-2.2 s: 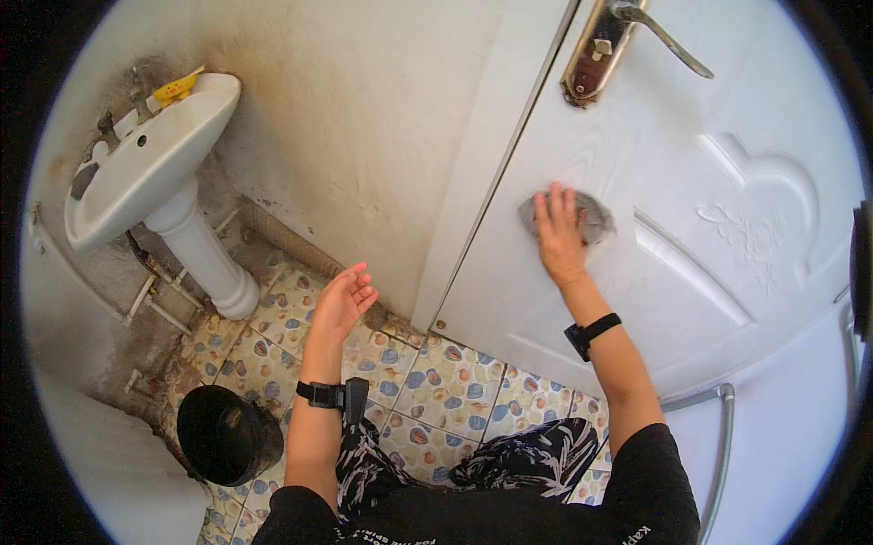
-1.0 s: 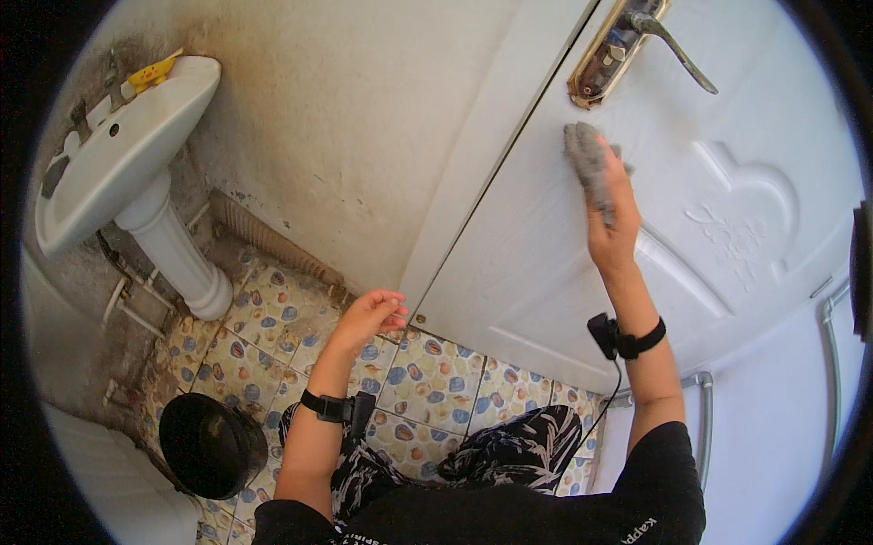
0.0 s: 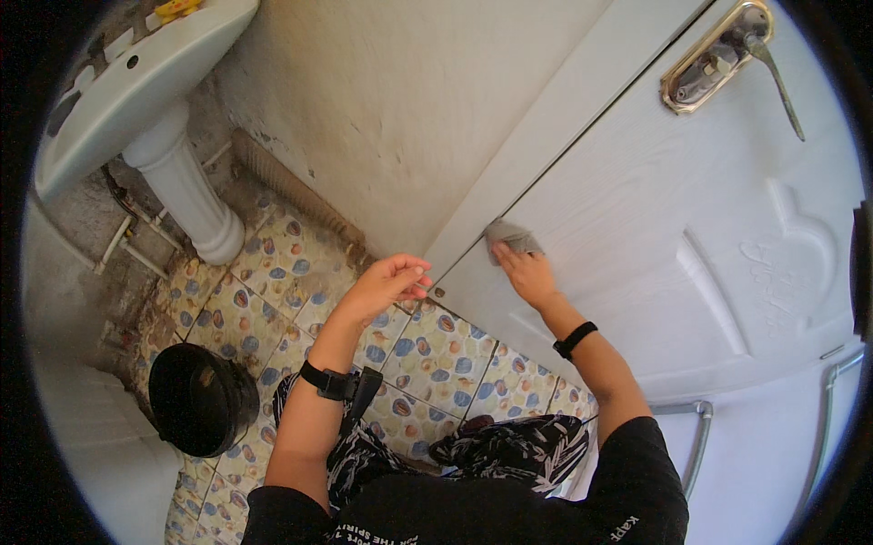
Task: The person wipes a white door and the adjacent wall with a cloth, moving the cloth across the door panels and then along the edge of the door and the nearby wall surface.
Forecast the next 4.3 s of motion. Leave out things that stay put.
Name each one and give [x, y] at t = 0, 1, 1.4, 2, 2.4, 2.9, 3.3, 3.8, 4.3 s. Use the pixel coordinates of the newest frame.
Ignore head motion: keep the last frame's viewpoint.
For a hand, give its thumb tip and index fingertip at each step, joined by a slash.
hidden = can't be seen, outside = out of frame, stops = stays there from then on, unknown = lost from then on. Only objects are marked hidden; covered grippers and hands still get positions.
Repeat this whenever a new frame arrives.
gray cleaning cloth: [511, 240] [476, 242] [439, 288] [564, 209] [514, 251] [458, 301] [520, 248] [444, 296] [562, 254]
left hand: [420, 269]/[427, 269] [391, 254]/[402, 256] [388, 253]/[400, 254] [392, 251]/[403, 252] [394, 256]/[403, 257] [404, 256]/[412, 259] stops
right hand: [513, 267]/[499, 248] [466, 264]/[456, 243] [438, 306]/[436, 300] [544, 223]/[551, 209] [510, 272]/[506, 264] [468, 317]/[470, 316] [505, 272]/[504, 266] [453, 315]/[454, 316] [545, 270]/[549, 255]

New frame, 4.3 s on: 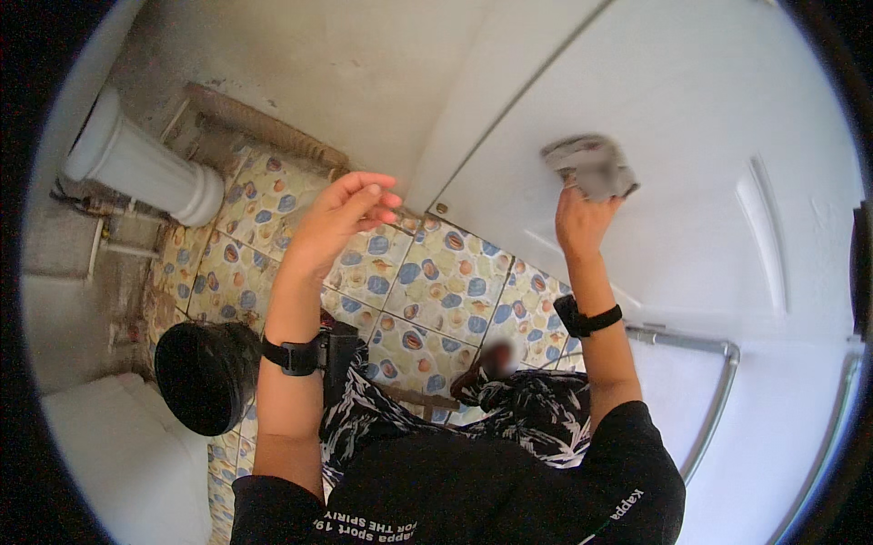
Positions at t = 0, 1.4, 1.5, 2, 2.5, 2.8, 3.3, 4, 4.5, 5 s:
gray cleaning cloth: [591, 165] [547, 219] [581, 206] [636, 221] [695, 237] [737, 199] [775, 273] [840, 216] [819, 232] [833, 209]
left hand: [378, 187]/[391, 186] [372, 193]/[383, 190] [375, 189]/[386, 187] [360, 192]/[371, 188] [333, 210]/[348, 205] [365, 210]/[373, 200] [549, 29]/[551, 13] [576, 70]/[592, 45] [600, 104]/[612, 76] [658, 132]/[662, 108]
right hand: [569, 185]/[574, 166] [541, 211]/[548, 205] [570, 197]/[583, 195] [604, 199]/[630, 197] [678, 204]/[700, 212] [705, 185]/[733, 184] [770, 238]/[782, 246] [826, 196]/[844, 195] [805, 218]/[821, 213] [817, 205]/[832, 188]

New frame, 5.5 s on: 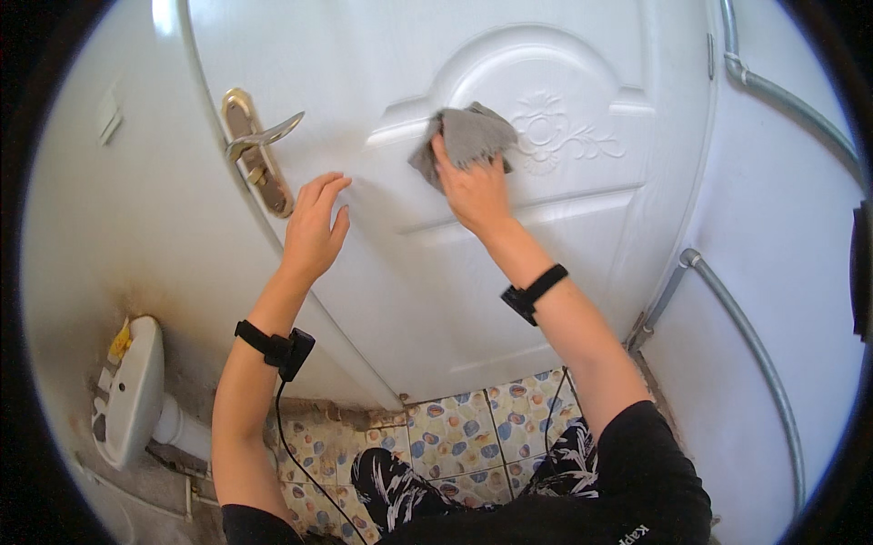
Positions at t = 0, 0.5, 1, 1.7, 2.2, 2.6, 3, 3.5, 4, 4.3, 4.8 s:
gray cleaning cloth: [464, 142] [526, 168] [632, 126] [644, 144] [652, 152] [642, 215] [611, 230] [607, 246] [548, 230] [529, 234] [588, 297]
left hand: [340, 210]/[344, 182] [376, 149]/[387, 113] [374, 151]/[393, 121] [374, 153]/[393, 122] [369, 150]/[391, 118] [367, 148]/[386, 116] [373, 148]/[393, 116] stops
right hand: [449, 172]/[440, 142] [500, 188]/[510, 155] [603, 127]/[619, 110] [629, 138]/[646, 130] [634, 144]/[652, 137] [634, 208]/[650, 207] [594, 221]/[611, 217] [592, 238]/[613, 235] [506, 238]/[523, 219] [503, 249]/[515, 225] [590, 288]/[601, 291]

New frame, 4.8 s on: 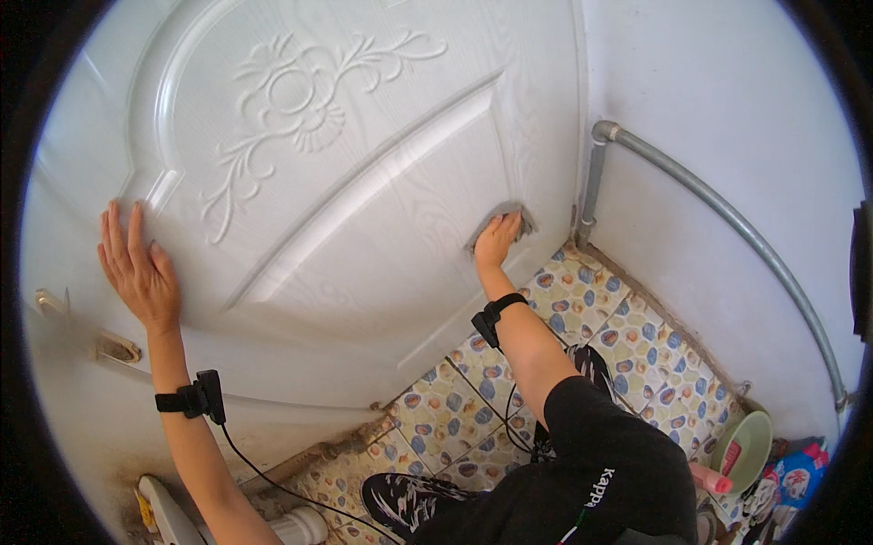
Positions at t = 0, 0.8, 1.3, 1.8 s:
gray cleaning cloth: [501, 225] [545, 129] [520, 100] [550, 126]
right hand: [497, 214]/[514, 209] [536, 114]/[552, 111] [499, 91]/[518, 77] [543, 104]/[558, 108]

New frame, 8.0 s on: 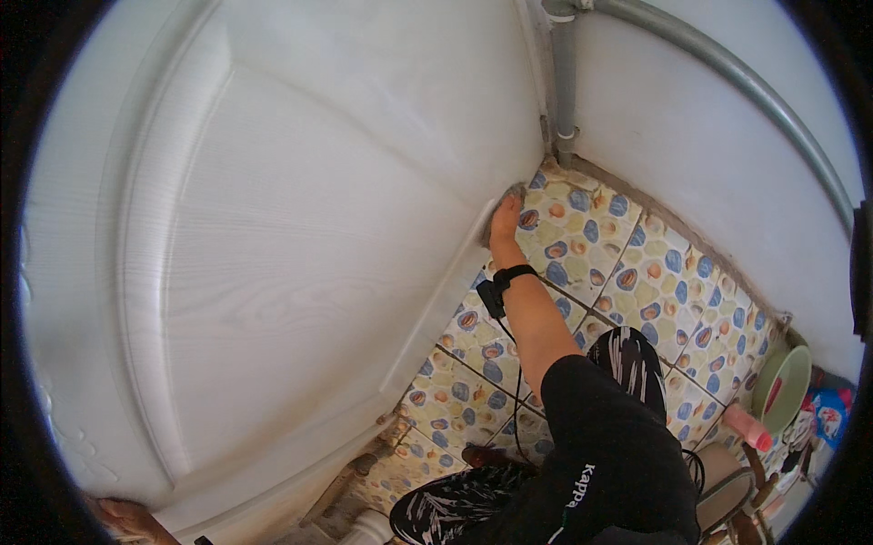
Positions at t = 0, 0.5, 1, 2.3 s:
gray cleaning cloth: [506, 206] [478, 207] [489, 207] [449, 220]
right hand: [506, 196]/[513, 194] [461, 212]/[474, 194] [481, 207]/[493, 198] [445, 205]/[464, 196]

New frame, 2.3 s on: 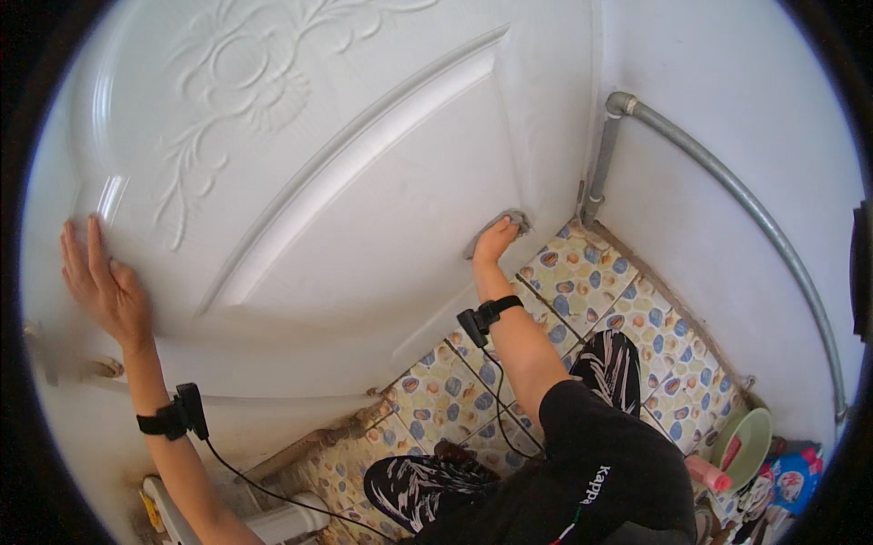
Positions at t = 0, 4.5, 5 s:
gray cleaning cloth: [502, 229] [481, 307] [399, 377]
right hand: [505, 215]/[516, 217] [499, 283]/[484, 283] [416, 357]/[404, 359]

